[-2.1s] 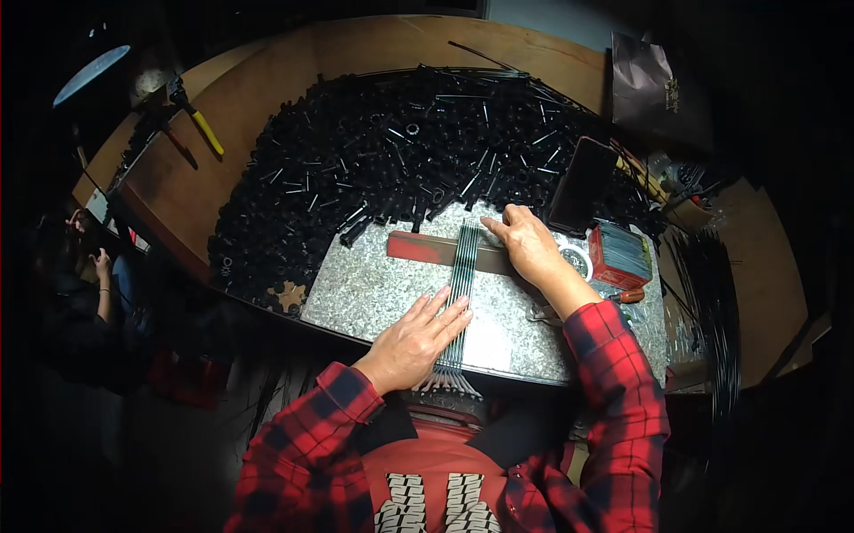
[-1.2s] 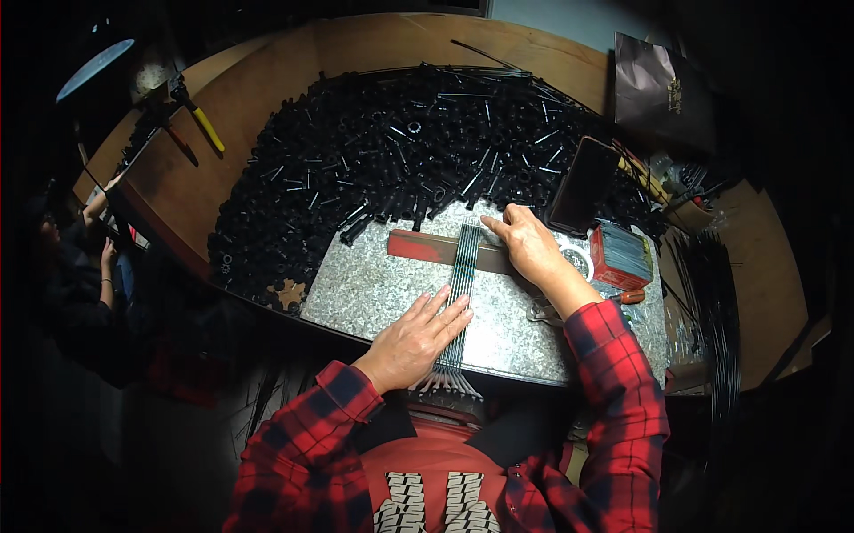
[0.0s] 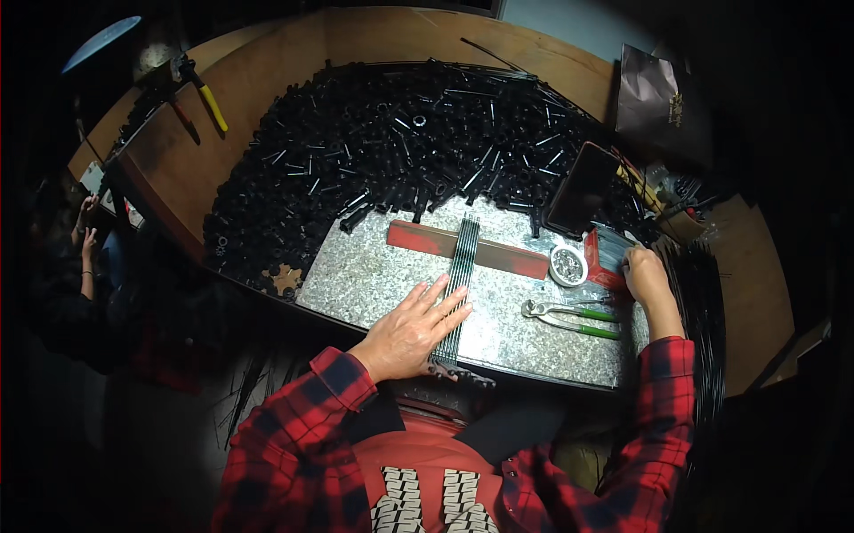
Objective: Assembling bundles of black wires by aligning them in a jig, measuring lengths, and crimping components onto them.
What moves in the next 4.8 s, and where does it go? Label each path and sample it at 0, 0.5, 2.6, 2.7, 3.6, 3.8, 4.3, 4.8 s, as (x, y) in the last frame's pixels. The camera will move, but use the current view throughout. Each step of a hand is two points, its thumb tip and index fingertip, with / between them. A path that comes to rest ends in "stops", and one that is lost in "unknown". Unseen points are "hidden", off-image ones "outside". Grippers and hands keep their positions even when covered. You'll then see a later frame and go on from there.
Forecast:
bundle of thin black rods: (456, 290) (455, 301) (461, 304) (461, 305) (464, 330) (467, 342) (632, 311) (402, 283)
left hand: (448, 371)/(469, 303) (495, 387)/(521, 349) (511, 319)/(518, 296) (512, 324)/(518, 299) (507, 364)/(514, 324) (483, 375)/(491, 327) (516, 372)/(535, 331) (407, 247)/(411, 256)
right hand: (629, 269)/(630, 265) (639, 258)/(643, 255) (557, 300)/(541, 287) (557, 304)/(542, 293) (507, 339)/(493, 300) (491, 347)/(481, 324) (752, 235)/(720, 200) (568, 301)/(548, 275)

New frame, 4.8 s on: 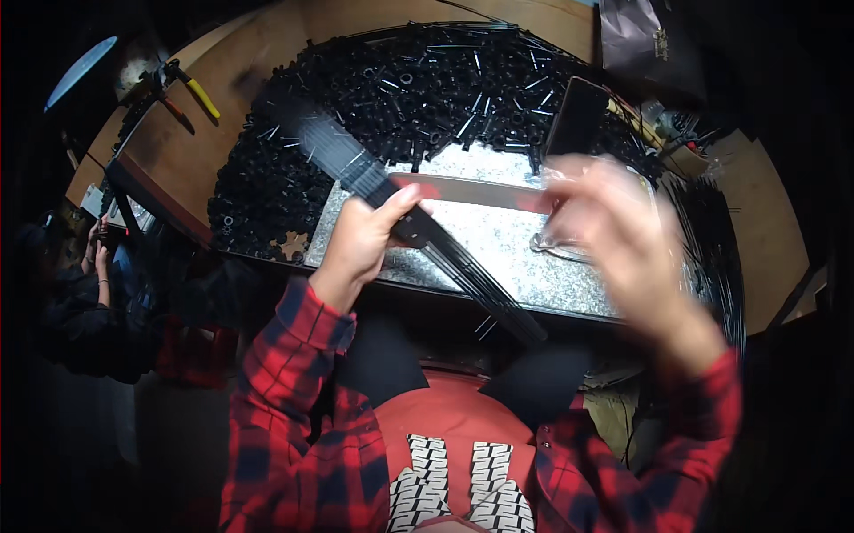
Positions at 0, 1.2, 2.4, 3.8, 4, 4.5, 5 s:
bundle of thin black rods: (414, 224) (525, 270) (488, 281) (481, 274) stops
left hand: (414, 187)/(420, 197) (496, 271)/(482, 206) (354, 162)/(348, 143) (440, 227)/(451, 210) (438, 229)/(449, 210) (444, 232)/(458, 215) (452, 236)/(469, 220)
right hand: (577, 212)/(553, 189) (484, 323)/(475, 303) (477, 273)/(475, 287) (472, 272)/(464, 287) (468, 273)/(460, 287) (463, 277)/(457, 287) (461, 278)/(454, 283)

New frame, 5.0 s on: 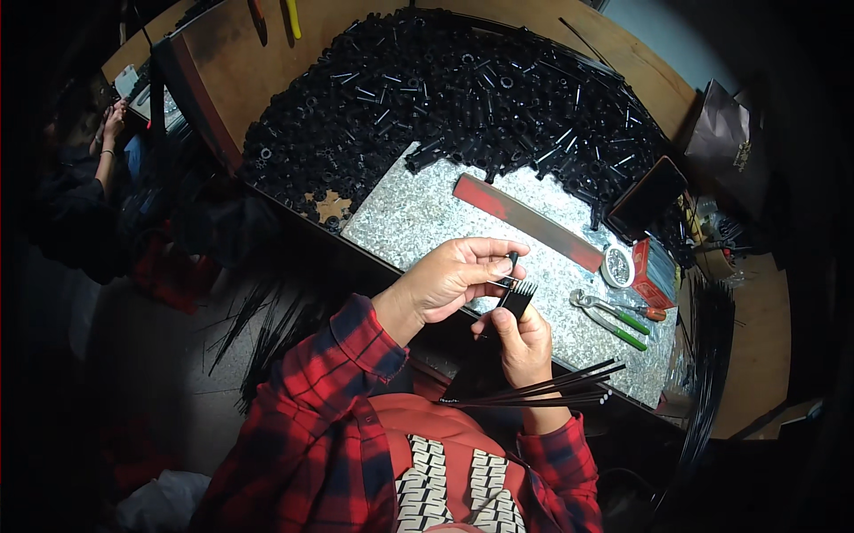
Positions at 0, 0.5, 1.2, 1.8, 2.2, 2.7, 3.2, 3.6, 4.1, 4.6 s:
bundle of thin black rods: (512, 306) (511, 306) (494, 318) (483, 320) (480, 322) (486, 326) (488, 324) (491, 323) (494, 326) (499, 324)
short black plastic hub: (507, 270) (509, 267) (501, 273) (490, 271) (487, 269) (494, 272) (500, 273) (496, 273) (511, 276) (523, 279)
left hand: (506, 264)/(524, 252) (498, 283)/(511, 269) (490, 288)/(506, 274) (476, 284)/(491, 271) (474, 280)/(490, 274) (476, 277)/(501, 282) (483, 277)/(508, 282) (479, 275)/(507, 280) (490, 278)/(518, 284) (503, 278)/(534, 280)
right hand: (498, 308)/(487, 309) (496, 304)/(488, 303) (483, 314)/(474, 307) (472, 313)/(462, 312) (472, 308)/(464, 321) (478, 313)/(467, 325) (479, 312)/(470, 320) (489, 311)/(477, 327) (500, 309)/(489, 327) (587, 241)/(585, 242)

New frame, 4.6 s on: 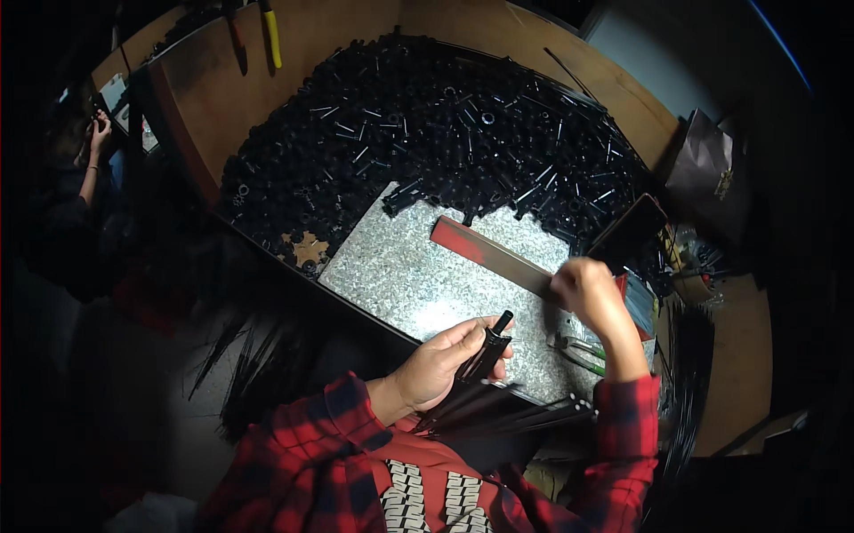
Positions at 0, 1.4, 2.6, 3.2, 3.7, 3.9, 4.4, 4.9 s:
bundle of thin black rods: (475, 370) (492, 377) (488, 378) (471, 385) (468, 387) (465, 389) (450, 393) (438, 389)
short black plastic hub: (499, 326) (516, 336) (509, 334) (491, 337) (483, 334) (483, 337) (480, 336) (473, 333)
long black plastic sleeve: hidden (536, 306) (529, 305) (511, 308) (501, 304) (498, 305) (493, 304) (485, 302)
left hand: (479, 327)/(510, 327) (500, 341)/(523, 357) (495, 338)/(519, 353) (477, 332)/(507, 328) (470, 332)/(498, 333) (472, 333)/(501, 336) (465, 328)/(491, 331) (458, 321)/(485, 323)
right hand: (563, 281)/(562, 282) (536, 315)/(548, 277) (521, 310)/(546, 282) (489, 354)/(498, 332) (486, 350)/(493, 341) (485, 351)/(493, 339) (482, 355)/(493, 334) (476, 350)/(492, 330)

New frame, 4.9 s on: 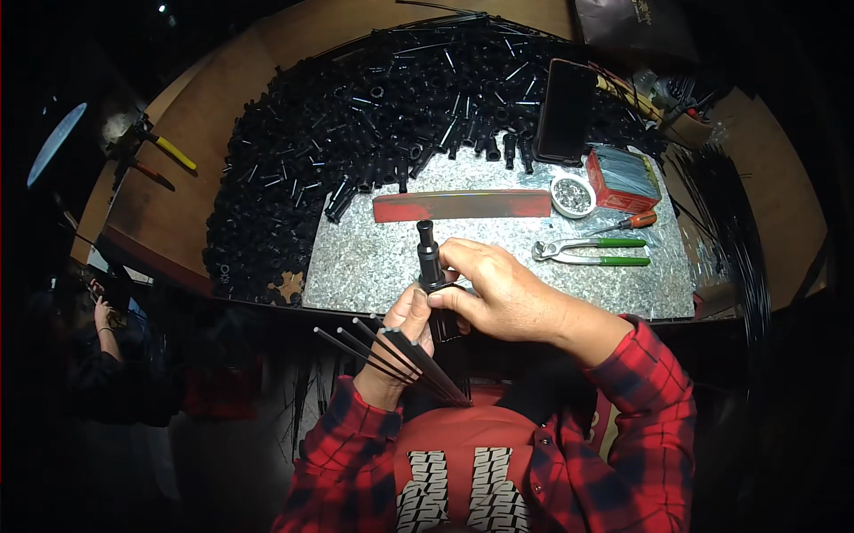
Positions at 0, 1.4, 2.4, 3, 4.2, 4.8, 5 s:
bundle of thin black rods: (424, 353) (418, 330) (400, 320) (315, 316) (293, 301) (280, 312) (285, 313)
long black plastic sleeve: (430, 252) (400, 260) (388, 245) (319, 283) (303, 299) (297, 319) (303, 319)
left hand: (413, 283)/(449, 271) (405, 299)/(436, 279) (365, 282)/(397, 265) (340, 306)/(327, 297) (336, 308)/(310, 283) (336, 322)/(317, 314) (341, 321)/(322, 315)
right hand: (439, 301)/(447, 276) (422, 307)/(430, 335) (409, 311)/(423, 320) (351, 330)/(377, 330) (345, 320)/(359, 324) (338, 333)/(352, 328) (343, 332)/(353, 322)

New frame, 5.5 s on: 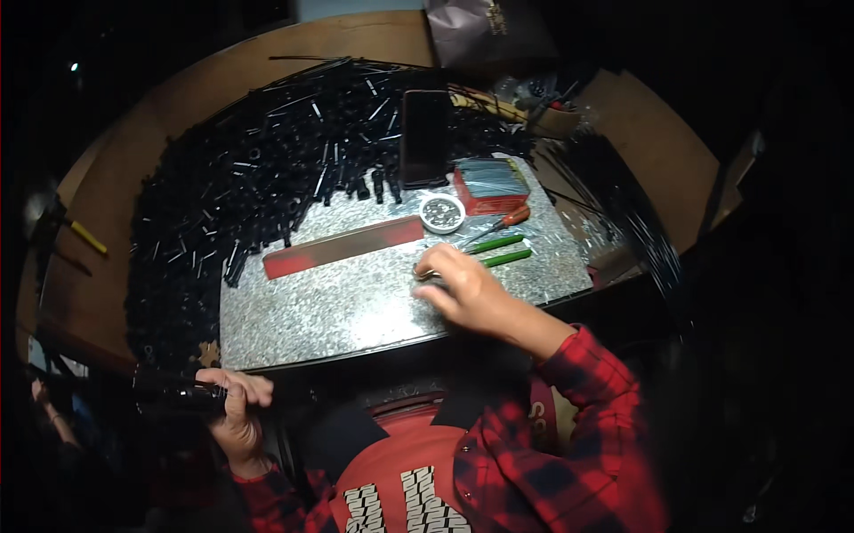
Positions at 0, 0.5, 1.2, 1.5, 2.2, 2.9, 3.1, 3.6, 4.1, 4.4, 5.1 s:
bundle of thin black rods: (187, 396) (216, 397) (247, 397) (266, 385) (281, 379) (270, 365) (271, 368) (269, 368) (275, 373) stops
long black plastic sleeve: (194, 396) (213, 396) (242, 395) (270, 385) (290, 381) (278, 365) (278, 367) (275, 368) (283, 374) stops
green-handled pincers: (478, 257) (459, 262) (367, 333) (359, 337) (389, 403) (374, 386) (380, 383) (373, 366) (395, 393) (382, 381) (388, 375)
left hand: (235, 384)/(225, 382) (262, 377)/(252, 380) (303, 426)/(270, 373) (322, 415)/(303, 404) (349, 413)/(322, 381) (335, 404)/(312, 371) (327, 412)/(311, 374) (328, 405)/(308, 366) (337, 419)/(317, 380) (332, 423)/(309, 358) (342, 424)/(300, 360)
right hand: (419, 292)/(424, 271) (474, 270)/(482, 253) (397, 325)/(403, 310) (376, 324)/(372, 302) (419, 437)/(406, 427) (396, 411)/(380, 376) (403, 389)/(403, 386) (402, 387)/(396, 364) (422, 421)/(413, 401) (415, 399)/(389, 363) (425, 387)/(408, 364)

